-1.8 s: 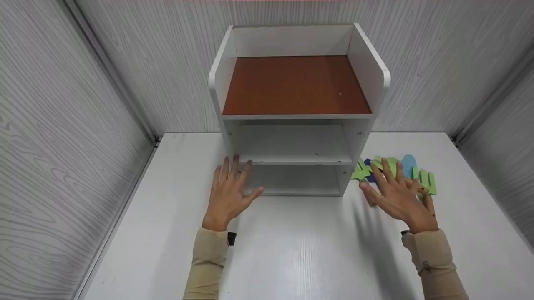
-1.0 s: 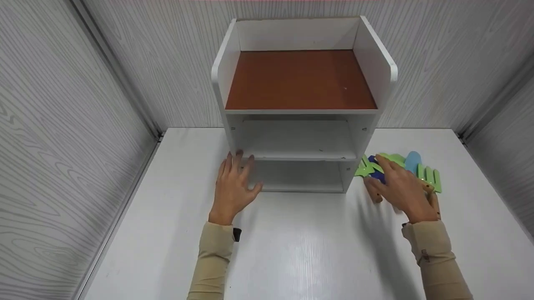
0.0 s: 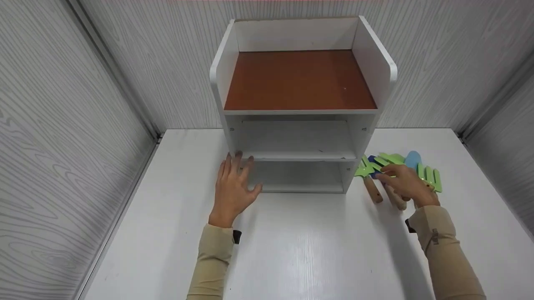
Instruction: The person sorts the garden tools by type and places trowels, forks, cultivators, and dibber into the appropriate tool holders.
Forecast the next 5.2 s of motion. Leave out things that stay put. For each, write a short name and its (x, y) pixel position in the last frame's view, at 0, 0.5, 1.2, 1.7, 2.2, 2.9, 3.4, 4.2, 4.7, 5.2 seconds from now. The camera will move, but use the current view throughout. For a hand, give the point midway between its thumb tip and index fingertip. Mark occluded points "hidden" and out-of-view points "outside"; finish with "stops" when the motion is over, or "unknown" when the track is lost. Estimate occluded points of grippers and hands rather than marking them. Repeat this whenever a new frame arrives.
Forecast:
green garden fork with wooden handle: (366, 175) (366, 175) (366, 175) (366, 175) (366, 175) (366, 175) (366, 177) (375, 175) (379, 175) (383, 176)
right hand: (374, 169) (379, 173) (377, 172) (375, 174) (368, 176) (366, 178) (368, 182) (379, 183) (380, 185) (384, 187)

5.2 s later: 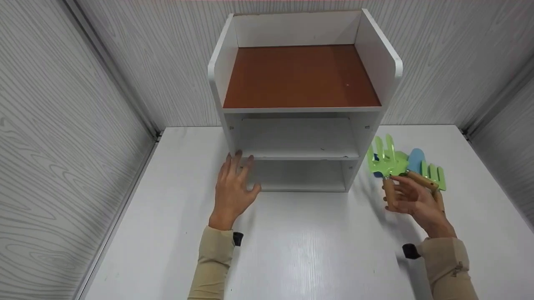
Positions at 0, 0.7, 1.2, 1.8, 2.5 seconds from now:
green garden fork with wooden handle: (386, 175) (396, 170) (390, 167) (379, 160) (367, 156)
right hand: (387, 186) (393, 179) (387, 176) (379, 170) (365, 164)

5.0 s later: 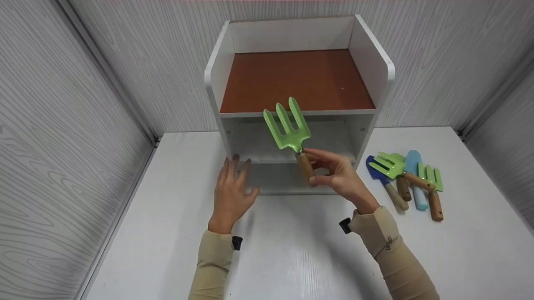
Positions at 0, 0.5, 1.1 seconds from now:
green garden fork with wooden handle: (297, 149) (284, 133) (279, 102)
right hand: (303, 162) (288, 149) (283, 116)

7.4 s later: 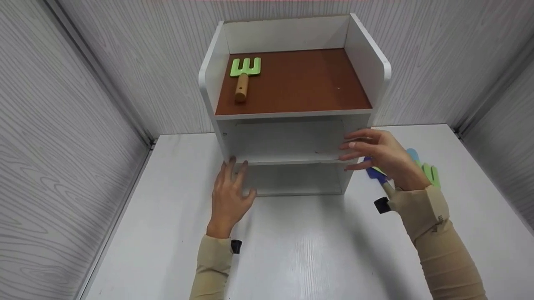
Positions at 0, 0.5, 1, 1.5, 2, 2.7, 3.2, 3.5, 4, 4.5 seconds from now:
right hand: (341, 138) (360, 141) (378, 143) (397, 142) (406, 145) (412, 153) (416, 158) (415, 160) (412, 173) (409, 175)

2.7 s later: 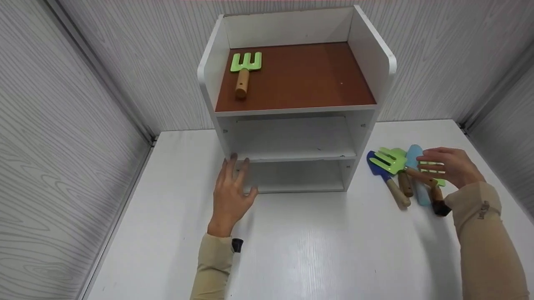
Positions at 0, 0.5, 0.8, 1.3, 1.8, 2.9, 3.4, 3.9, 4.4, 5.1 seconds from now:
green garden fork with wooden handle: (405, 167) (405, 167) (405, 167) (402, 167) (400, 168) (386, 177) (382, 174) (384, 175) (389, 173) (392, 174)
right hand: (417, 149) (420, 154) (419, 157) (416, 170) (413, 172) (391, 182) (384, 181) (384, 183) (390, 185) (391, 184)

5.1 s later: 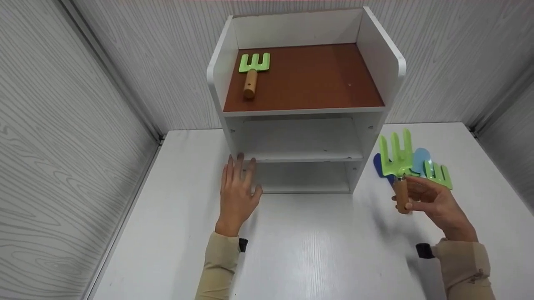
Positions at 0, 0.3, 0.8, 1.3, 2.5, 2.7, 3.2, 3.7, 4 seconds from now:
green garden fork with wooden handle: (400, 177) (394, 175) (391, 171) (391, 172) (364, 159) (358, 157) (348, 148) (340, 133) (338, 122)
right hand: (398, 187) (394, 184) (391, 181) (391, 182) (365, 170) (361, 168) (352, 161) (344, 148) (341, 136)

